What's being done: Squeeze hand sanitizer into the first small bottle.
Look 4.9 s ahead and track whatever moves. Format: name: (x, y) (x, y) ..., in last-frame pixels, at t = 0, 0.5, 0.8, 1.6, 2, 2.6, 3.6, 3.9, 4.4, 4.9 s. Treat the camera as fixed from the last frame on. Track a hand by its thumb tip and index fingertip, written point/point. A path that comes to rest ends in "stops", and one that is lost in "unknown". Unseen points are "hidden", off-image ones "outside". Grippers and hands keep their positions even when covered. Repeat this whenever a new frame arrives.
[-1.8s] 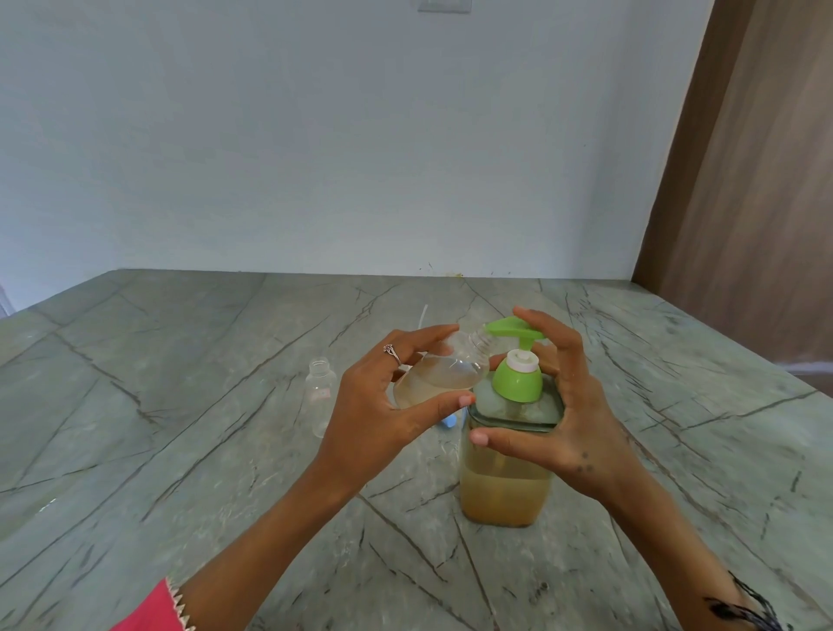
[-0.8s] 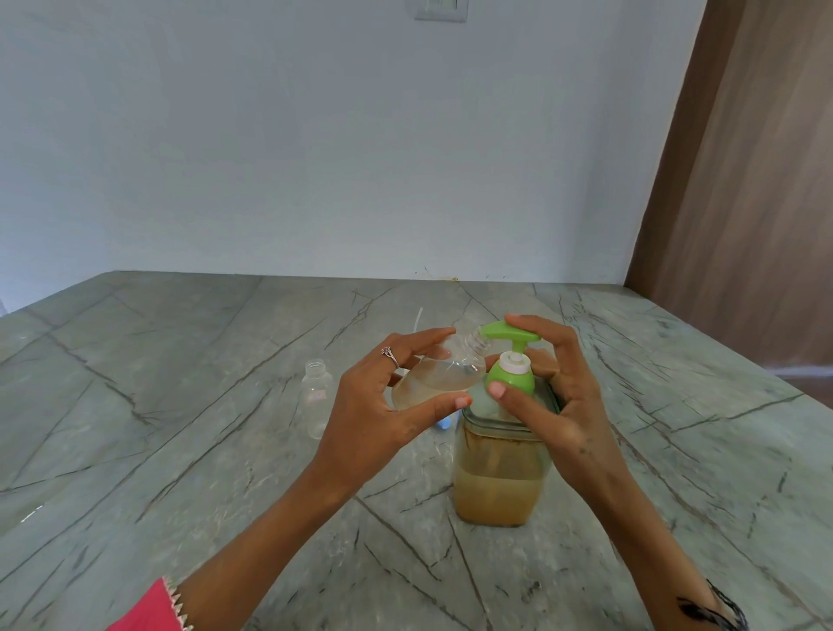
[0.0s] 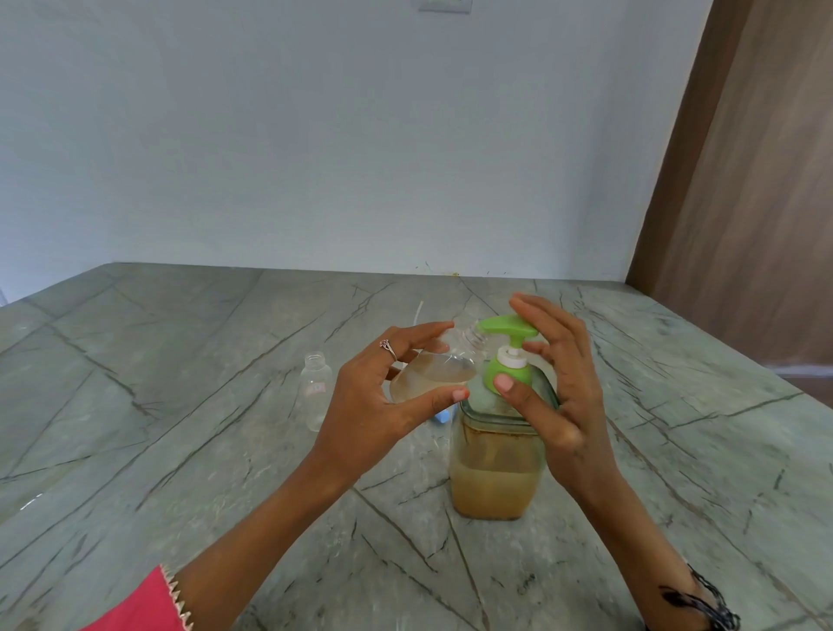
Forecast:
right hand: (500, 369)/(507, 300) (520, 353)/(504, 324) (519, 350)/(504, 325) (486, 368)/(505, 335) (487, 373)/(508, 315) (500, 355)/(502, 336) (495, 355)/(508, 327) (498, 364)/(505, 317) (490, 348)/(507, 329) (510, 366)/(505, 314)

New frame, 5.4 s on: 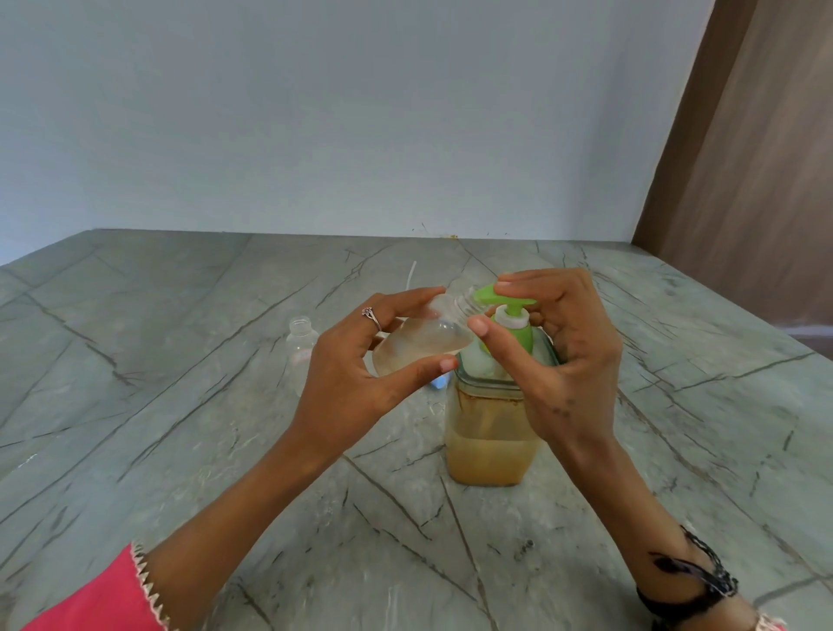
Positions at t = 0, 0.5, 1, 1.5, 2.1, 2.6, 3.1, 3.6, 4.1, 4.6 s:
right hand: (479, 308)/(502, 284) (503, 325)/(503, 271) (477, 321)/(503, 272) (487, 315)/(500, 279) (490, 311)/(502, 282) (491, 318)/(512, 252) (480, 321)/(503, 277) (481, 330)/(504, 262) (482, 324)/(495, 283) (481, 328)/(496, 254)

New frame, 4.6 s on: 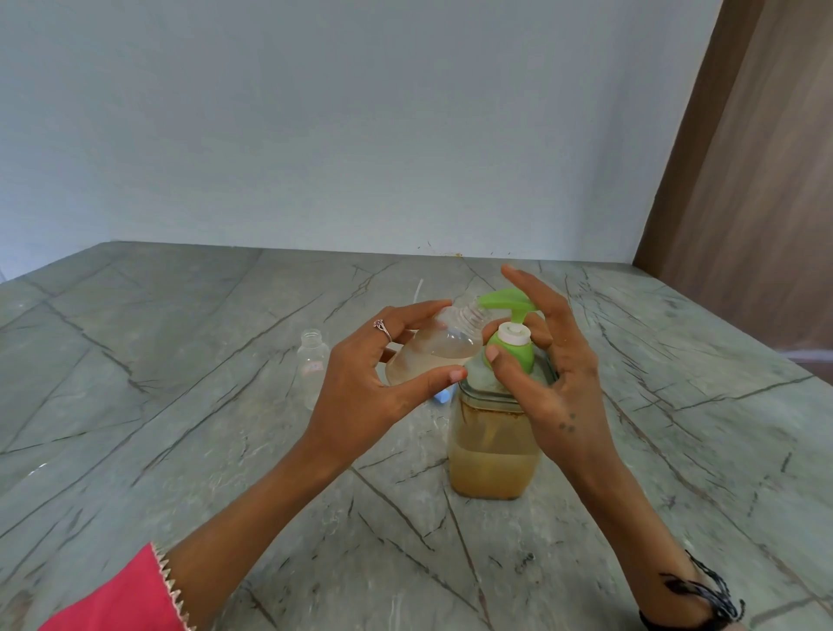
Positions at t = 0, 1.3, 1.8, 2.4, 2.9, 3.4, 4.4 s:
right hand: (486, 345)/(501, 276) (484, 340)/(495, 307) (483, 342)/(494, 292) (484, 330)/(496, 302) (530, 278)/(467, 324) (488, 290)/(468, 310) (487, 290)/(482, 297)

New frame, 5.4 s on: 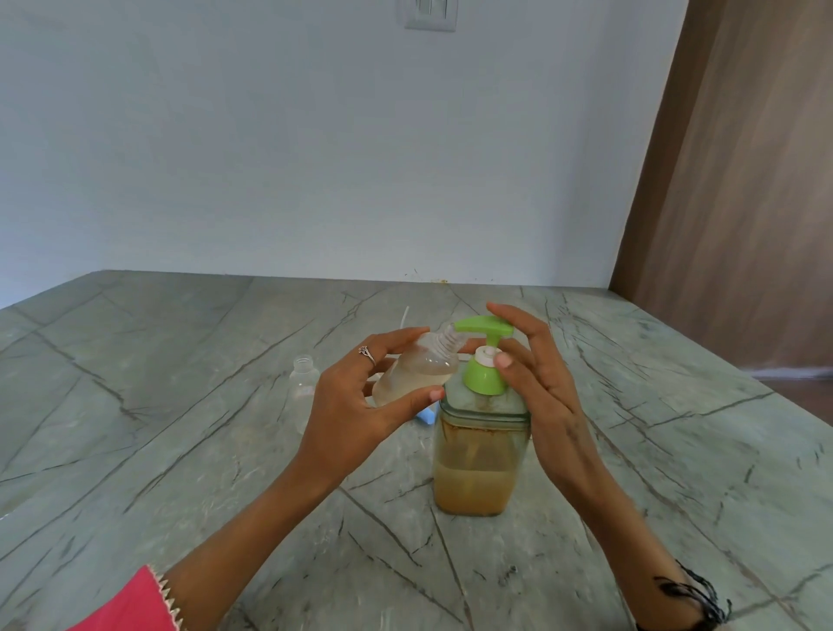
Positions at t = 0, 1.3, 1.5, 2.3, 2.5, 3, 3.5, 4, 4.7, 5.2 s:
right hand: (501, 350)/(486, 307) (456, 367)/(470, 331) (454, 366)/(465, 328) (438, 454)/(495, 293) (437, 440)/(481, 319) (439, 430)/(478, 326) (440, 438)/(477, 314) (443, 429)/(479, 303) (445, 411)/(473, 332) (448, 413)/(477, 315)

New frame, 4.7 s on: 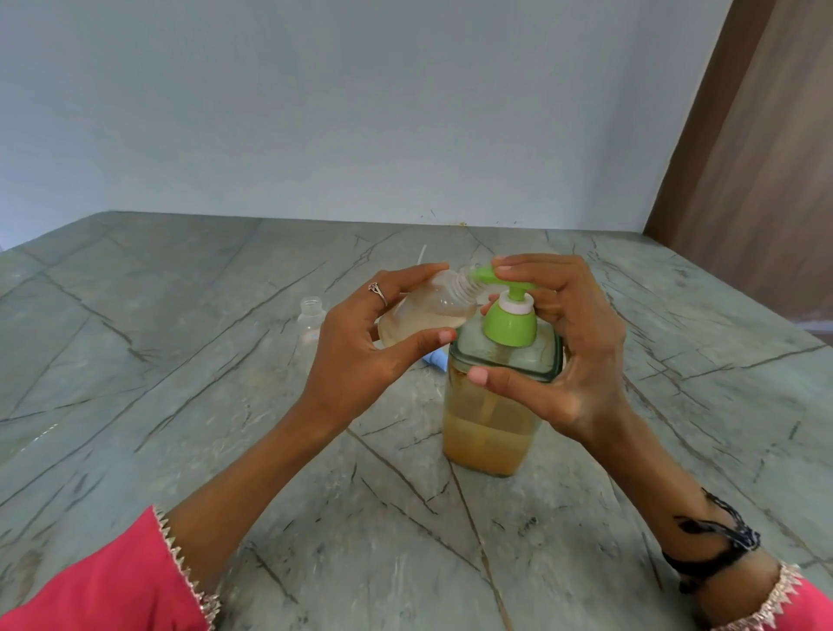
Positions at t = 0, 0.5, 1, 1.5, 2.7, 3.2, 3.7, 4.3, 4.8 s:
right hand: (467, 357)/(501, 268) (470, 359)/(507, 247) (468, 353)/(500, 268) (501, 319)/(504, 253) (483, 308)/(503, 264) (505, 280)/(490, 250) (503, 243)/(487, 257) (504, 260)/(506, 232) (505, 249)/(496, 247)

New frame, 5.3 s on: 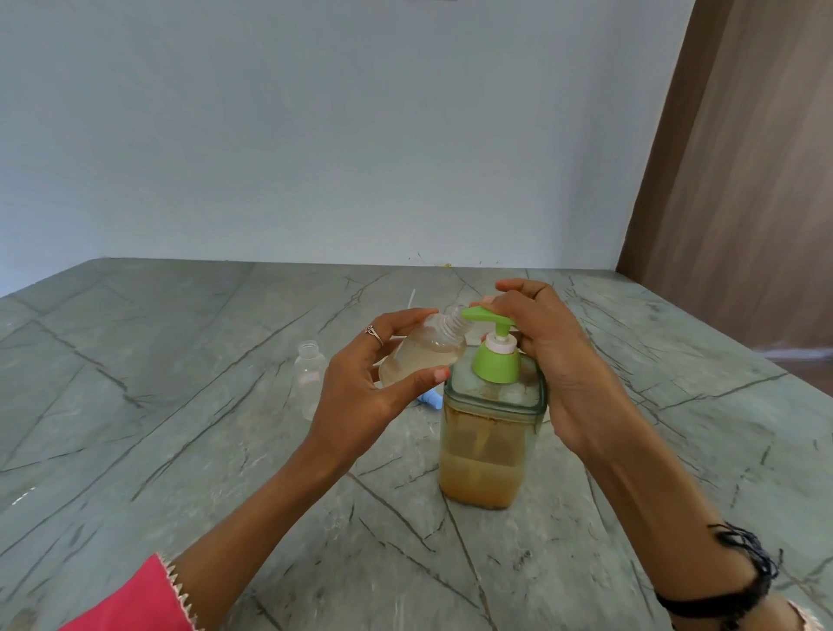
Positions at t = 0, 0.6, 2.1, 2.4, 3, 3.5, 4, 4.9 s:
right hand: (481, 294)/(490, 282) (491, 301)/(481, 294) (503, 338)/(485, 306) (501, 333)/(489, 307) (459, 409)/(487, 299) (458, 408)/(495, 307) (454, 405)/(491, 300) (455, 399)/(492, 299)

